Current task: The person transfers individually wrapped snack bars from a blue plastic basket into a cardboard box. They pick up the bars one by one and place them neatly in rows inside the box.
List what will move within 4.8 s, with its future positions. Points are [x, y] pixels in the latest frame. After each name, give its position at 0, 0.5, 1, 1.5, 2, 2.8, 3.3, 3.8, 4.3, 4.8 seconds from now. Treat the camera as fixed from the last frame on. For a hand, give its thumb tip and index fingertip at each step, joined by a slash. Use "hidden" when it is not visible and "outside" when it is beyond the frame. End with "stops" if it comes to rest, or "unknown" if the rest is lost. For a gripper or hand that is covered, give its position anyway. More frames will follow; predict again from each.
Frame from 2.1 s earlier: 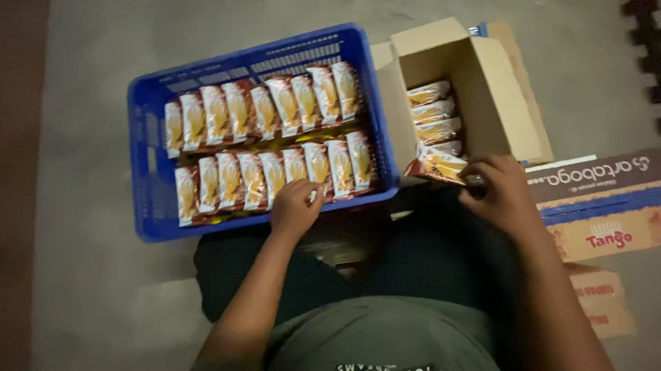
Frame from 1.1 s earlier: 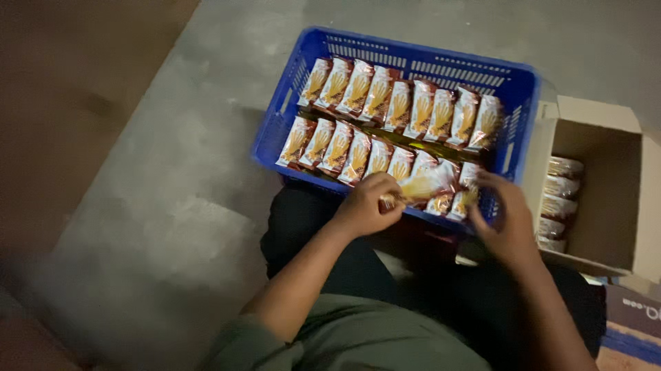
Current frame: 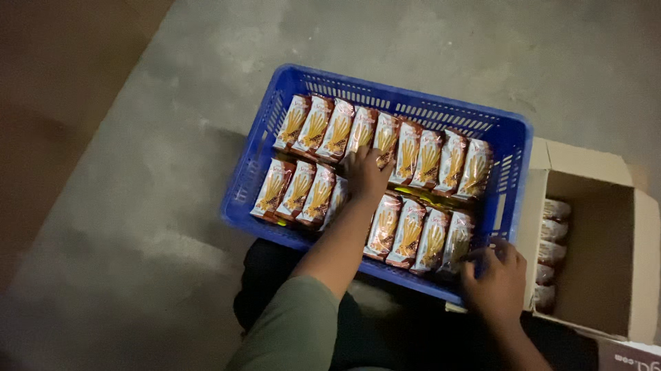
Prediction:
white and brown wrapped snack bar: [554, 231] [554, 231] [554, 231] [554, 231] [554, 231] [554, 231] [544, 230] [547, 229] [586, 273] [558, 315]
left hand: [394, 166]/[384, 158] [392, 161]/[382, 136] [399, 162]/[384, 134] [388, 231]/[388, 223] [398, 273]/[396, 270] [406, 249]/[391, 263] [401, 245]/[387, 259] [407, 245]/[395, 257] [404, 249]/[389, 262] [405, 264]/[396, 271]
right hand: [471, 270]/[474, 262] [471, 270]/[476, 261] [471, 269]/[474, 260] [466, 266]/[472, 262] [484, 278]/[482, 274] [567, 266]/[567, 257] [547, 249]/[547, 240] [545, 260]/[541, 250] [568, 299]/[594, 287] [546, 340]/[570, 321]

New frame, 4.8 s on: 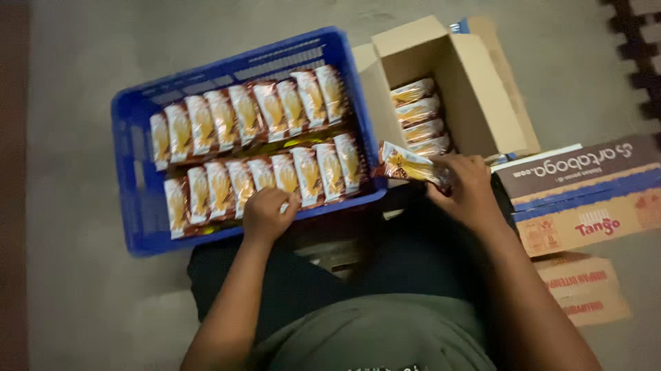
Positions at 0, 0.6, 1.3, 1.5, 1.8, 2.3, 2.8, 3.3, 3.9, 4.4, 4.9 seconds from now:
white and brown wrapped snack bar: [413, 166] [337, 213] [266, 179] [249, 155] [256, 111] [266, 103] [265, 99] [265, 100] [268, 107] stops
left hand: [294, 198]/[289, 208] [330, 244]/[325, 225] [277, 209]/[267, 202] [263, 183]/[251, 178] [270, 137]/[261, 133] [281, 118]/[269, 117] [277, 123]/[264, 109] [271, 118]/[258, 102] [287, 180]/[290, 173] [297, 191]/[297, 199] [305, 192]/[303, 196]
right hand: [428, 191]/[432, 165] [361, 228]/[352, 204] [351, 169]/[352, 140] [354, 166]/[357, 141] [354, 167]/[361, 151] [350, 168]/[357, 150] [355, 165]/[358, 151] [354, 164]/[357, 152] [347, 166]/[359, 158] [374, 162]/[367, 153] [445, 118]/[442, 113]

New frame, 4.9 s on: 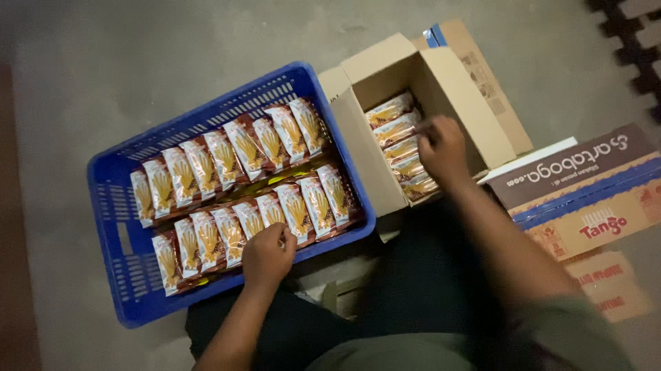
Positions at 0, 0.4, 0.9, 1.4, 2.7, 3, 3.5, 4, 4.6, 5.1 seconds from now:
white and brown wrapped snack bar: [397, 129] [397, 129] [391, 135] [394, 133] [306, 267] [291, 265] [230, 211] [244, 143] [252, 138] [259, 136]
left hand: [289, 238]/[288, 242] [289, 241]/[288, 247] [286, 243]/[287, 247] [286, 241]/[288, 246] [309, 296]/[299, 266] [294, 285]/[289, 269] [248, 240]/[236, 235] [264, 156]/[253, 158] [284, 162]/[261, 145] [287, 162]/[266, 146]
right hand: [421, 141]/[417, 137] [402, 150]/[400, 121] [405, 131]/[402, 126] [419, 147]/[411, 131] [345, 267]/[324, 245] [322, 265]/[301, 251] [338, 187]/[340, 160] [330, 181]/[343, 149] stops

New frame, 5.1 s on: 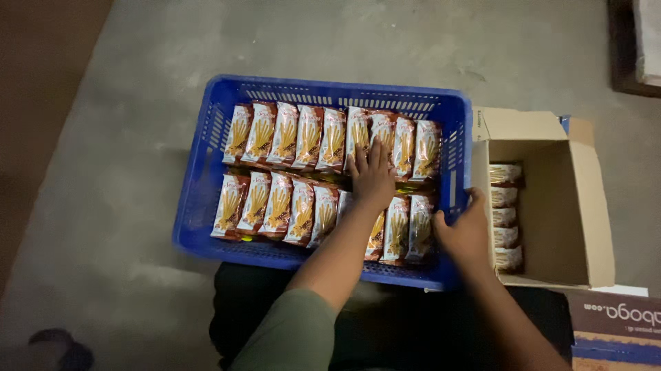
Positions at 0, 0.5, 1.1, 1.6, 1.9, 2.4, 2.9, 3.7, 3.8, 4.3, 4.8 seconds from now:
white and brown wrapped snack bar: [505, 174] [505, 174] [505, 174] [505, 174] [505, 174] [496, 172] [491, 173] [523, 202] [529, 210] [460, 251] [409, 271]
left hand: [396, 174]/[384, 149] [395, 171]/[382, 145] [389, 268]/[387, 258] [400, 270]/[393, 265] [396, 258]/[390, 265] [388, 253]/[381, 266] [384, 251]/[372, 264] [394, 252]/[385, 263] [394, 254]/[384, 259] [390, 266]/[393, 250] [392, 300]/[398, 265]
right hand: [441, 216]/[469, 195] [441, 216]/[470, 194] [444, 221]/[470, 197] [483, 247]/[480, 233] [522, 213]/[525, 203] [508, 193]/[509, 171] [512, 174]/[506, 177] [526, 236]/[544, 232] [532, 247]/[547, 242] [480, 291]/[491, 273] [443, 287]/[432, 268]

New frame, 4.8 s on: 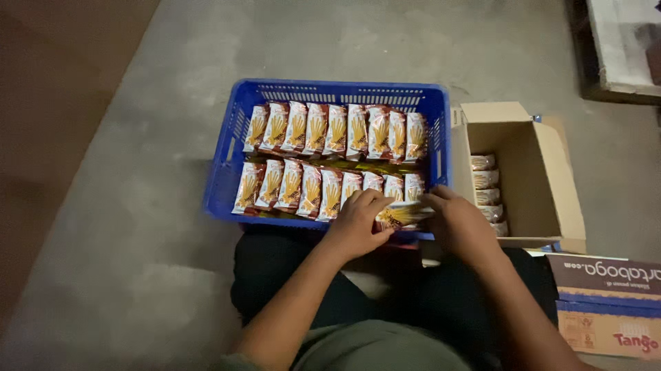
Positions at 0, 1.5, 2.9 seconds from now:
white and brown wrapped snack bar: [403, 214] [405, 129] [401, 127]
left hand: [390, 237]/[394, 206] [411, 150]/[396, 148] [411, 155]/[400, 129]
right hand: [431, 226]/[421, 211] [450, 216]/[449, 219] [448, 215]/[445, 217]

